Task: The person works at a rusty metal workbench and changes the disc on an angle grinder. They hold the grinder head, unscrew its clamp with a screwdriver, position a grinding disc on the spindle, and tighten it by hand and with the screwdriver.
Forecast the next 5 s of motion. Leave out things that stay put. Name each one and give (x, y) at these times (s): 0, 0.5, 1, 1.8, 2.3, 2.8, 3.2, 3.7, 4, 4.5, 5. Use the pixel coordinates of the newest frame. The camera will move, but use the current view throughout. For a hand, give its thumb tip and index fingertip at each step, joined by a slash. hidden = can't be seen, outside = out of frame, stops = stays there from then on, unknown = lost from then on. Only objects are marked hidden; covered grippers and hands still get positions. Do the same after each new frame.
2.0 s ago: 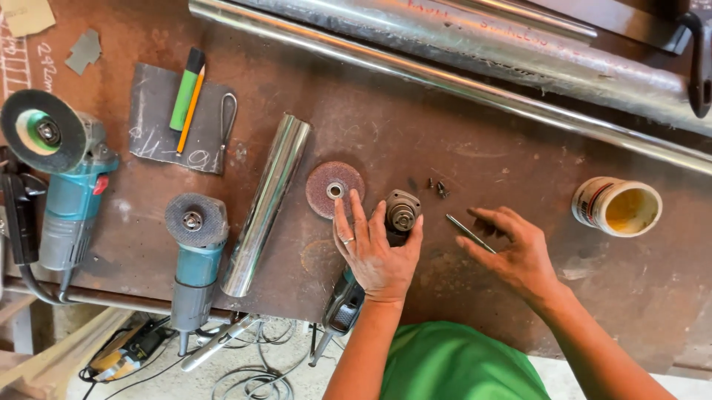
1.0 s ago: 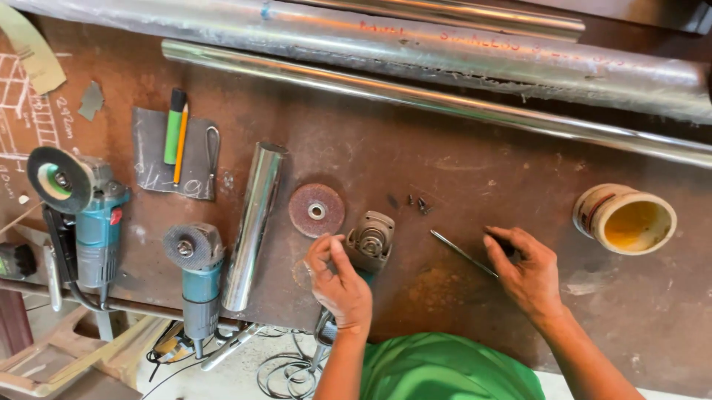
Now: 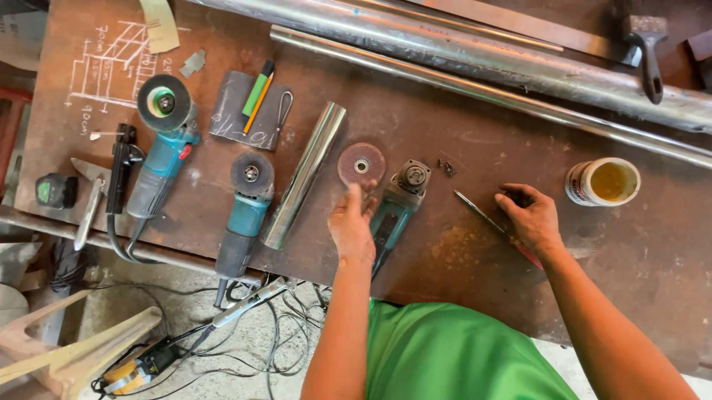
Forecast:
left hand: (352, 184)/(365, 184) (408, 230)/(365, 202) (427, 187)/(399, 169) (415, 189)/(398, 169) (424, 188)/(401, 166) (431, 186)/(401, 167) (422, 182)/(401, 166) (409, 184)/(400, 165) (408, 184)/(399, 164) (414, 182)/(400, 167) (405, 184)/(400, 166)
right hand: (493, 200)/(502, 190) (491, 198)/(501, 188) (489, 204)/(497, 192) (417, 189)/(414, 172) (421, 189)/(417, 150) (434, 167)/(426, 134) (419, 182)/(406, 172) (411, 184)/(425, 165) (413, 186)/(423, 169) (428, 189)/(408, 164) (407, 187)/(421, 169)

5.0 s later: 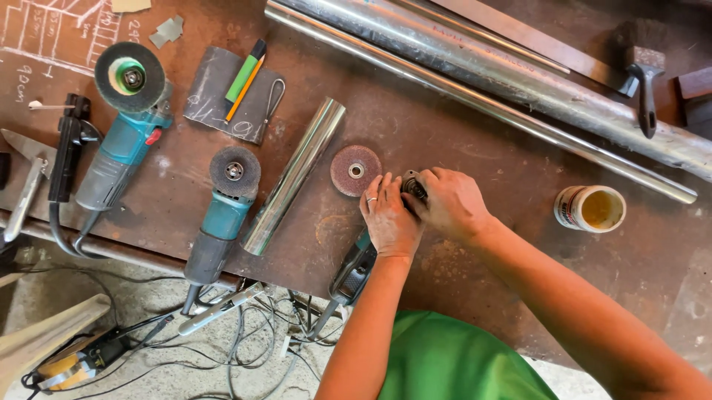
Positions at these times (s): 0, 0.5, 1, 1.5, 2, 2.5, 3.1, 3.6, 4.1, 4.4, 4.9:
left hand: (405, 197)/(401, 177) (405, 197)/(400, 176) (404, 198)/(401, 178) (411, 203)/(402, 178) (410, 202)/(402, 179) (406, 199)/(403, 179) (412, 207)/(401, 180) (416, 203)/(401, 178) (429, 192)/(399, 181) stops
right hand: (406, 200)/(423, 183) (412, 203)/(426, 183) (411, 202)/(428, 184) (411, 209)/(420, 172) (418, 209)/(422, 184) (415, 207)/(424, 184) (416, 209)/(424, 187) (417, 211)/(421, 187) (434, 201)/(429, 163) (458, 194)/(461, 182) (445, 187)/(447, 178)

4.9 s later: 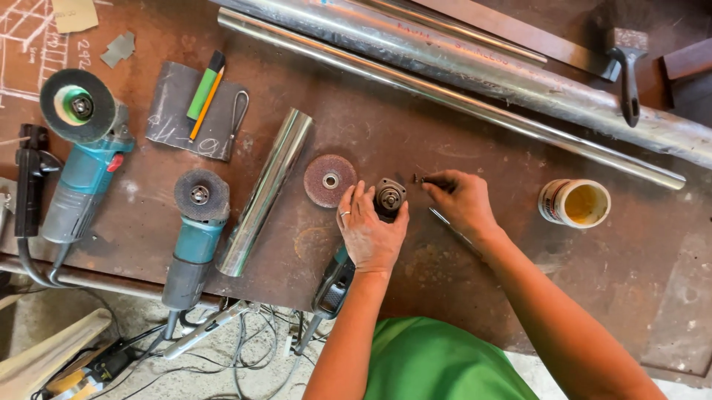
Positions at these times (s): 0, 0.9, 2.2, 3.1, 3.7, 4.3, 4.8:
small dark screw: (425, 183) (386, 182) (395, 176) hidden hidden hidden hidden
small dark screw: (428, 183) (428, 183) (428, 183) (428, 183) (425, 184) (407, 193) (404, 196)
left hand: (404, 204)/(373, 188) (404, 202)/(375, 186) (410, 209)/(369, 177) (414, 202)/(384, 184) stops
right hand: (426, 191)/(427, 181) (386, 183)/(391, 174) (400, 177)/(400, 172) (438, 186)/(439, 175) (430, 190)/(432, 181) (411, 199)/(414, 194) (406, 197)/(412, 195)

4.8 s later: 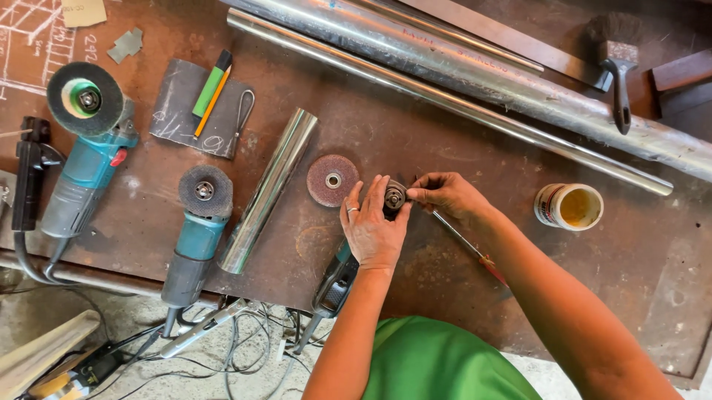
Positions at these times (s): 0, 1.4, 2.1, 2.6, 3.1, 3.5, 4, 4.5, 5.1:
small dark screw: (416, 178) (416, 178) (416, 178) (416, 178) (426, 167) (400, 179) (369, 193) (370, 193) hidden
left hand: (408, 206)/(387, 176) (402, 224)/(373, 191) (395, 215)/(365, 192) (395, 211)/(367, 193) (383, 213)/(363, 192) (393, 212)/(360, 194) (378, 201)/(370, 200) (376, 200)/(370, 198) (403, 206)/(366, 191)
right hand: (409, 195)/(415, 193) (405, 214)/(407, 210) (406, 216)/(407, 211) (430, 189)/(445, 175) (428, 171)/(431, 163) (370, 182)/(377, 184) (375, 197)/(384, 186) (378, 201)/(394, 185) (386, 192)/(392, 175)

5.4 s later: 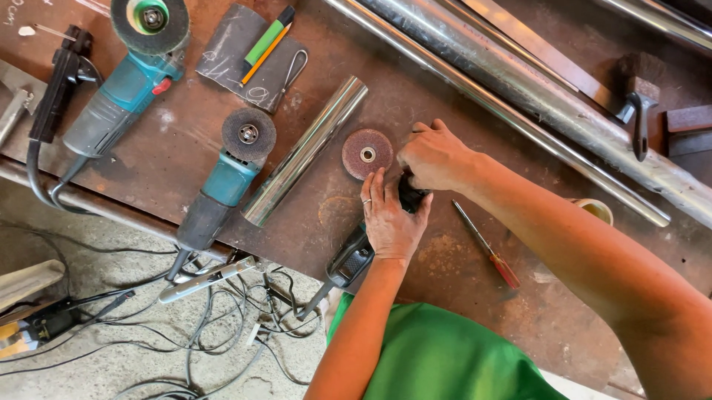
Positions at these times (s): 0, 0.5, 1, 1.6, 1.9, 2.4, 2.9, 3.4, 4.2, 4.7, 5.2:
red-handled screwdriver: (486, 246) (486, 246) (486, 246) (544, 223) (498, 221) (474, 219) (475, 216) (476, 217) (463, 186) (466, 193) (462, 207)
right hand: (415, 184)/(418, 171) (413, 179)/(419, 166) (463, 153)/(471, 160) (548, 244)/(558, 222) (513, 240)/(506, 220) (489, 246)/(489, 225) (490, 245)/(497, 221) (490, 238)/(495, 221) (446, 193)/(458, 163) (456, 191)/(456, 131) (433, 200)/(444, 163)

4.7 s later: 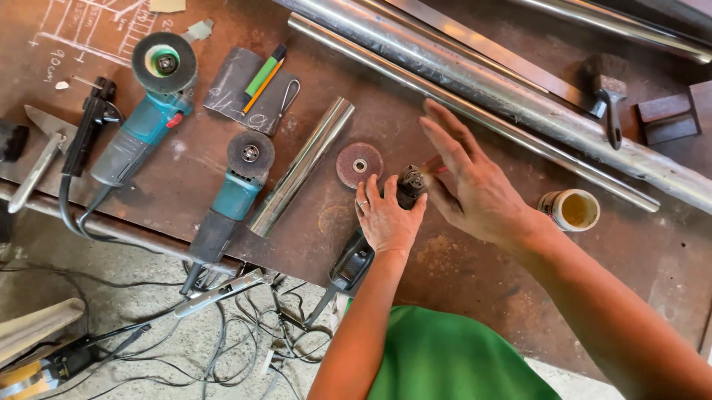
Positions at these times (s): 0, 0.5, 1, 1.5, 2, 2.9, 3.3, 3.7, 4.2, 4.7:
teal and black angle grinder without disc: (376, 230) (375, 232) (375, 230) (375, 228) (359, 243) (355, 245) (352, 247) (349, 247) (348, 247) (363, 242)
left hand: (425, 201)/(395, 179) (418, 200)/(392, 180) (419, 198)/(393, 178) (420, 198)/(394, 176) (396, 209)/(391, 184) (400, 204)/(385, 200) (405, 203)/(391, 195) (407, 200)/(394, 187) (404, 202)/(392, 186) (408, 206)/(386, 187)
right hand: (430, 174)/(418, 117) (411, 183)/(415, 148) (419, 184)/(413, 147) (422, 185)/(409, 130) (409, 202)/(403, 156) (396, 192)/(405, 161) (381, 211)/(373, 158) (388, 215)/(363, 169) (381, 203)/(373, 164) (407, 196)/(387, 152)

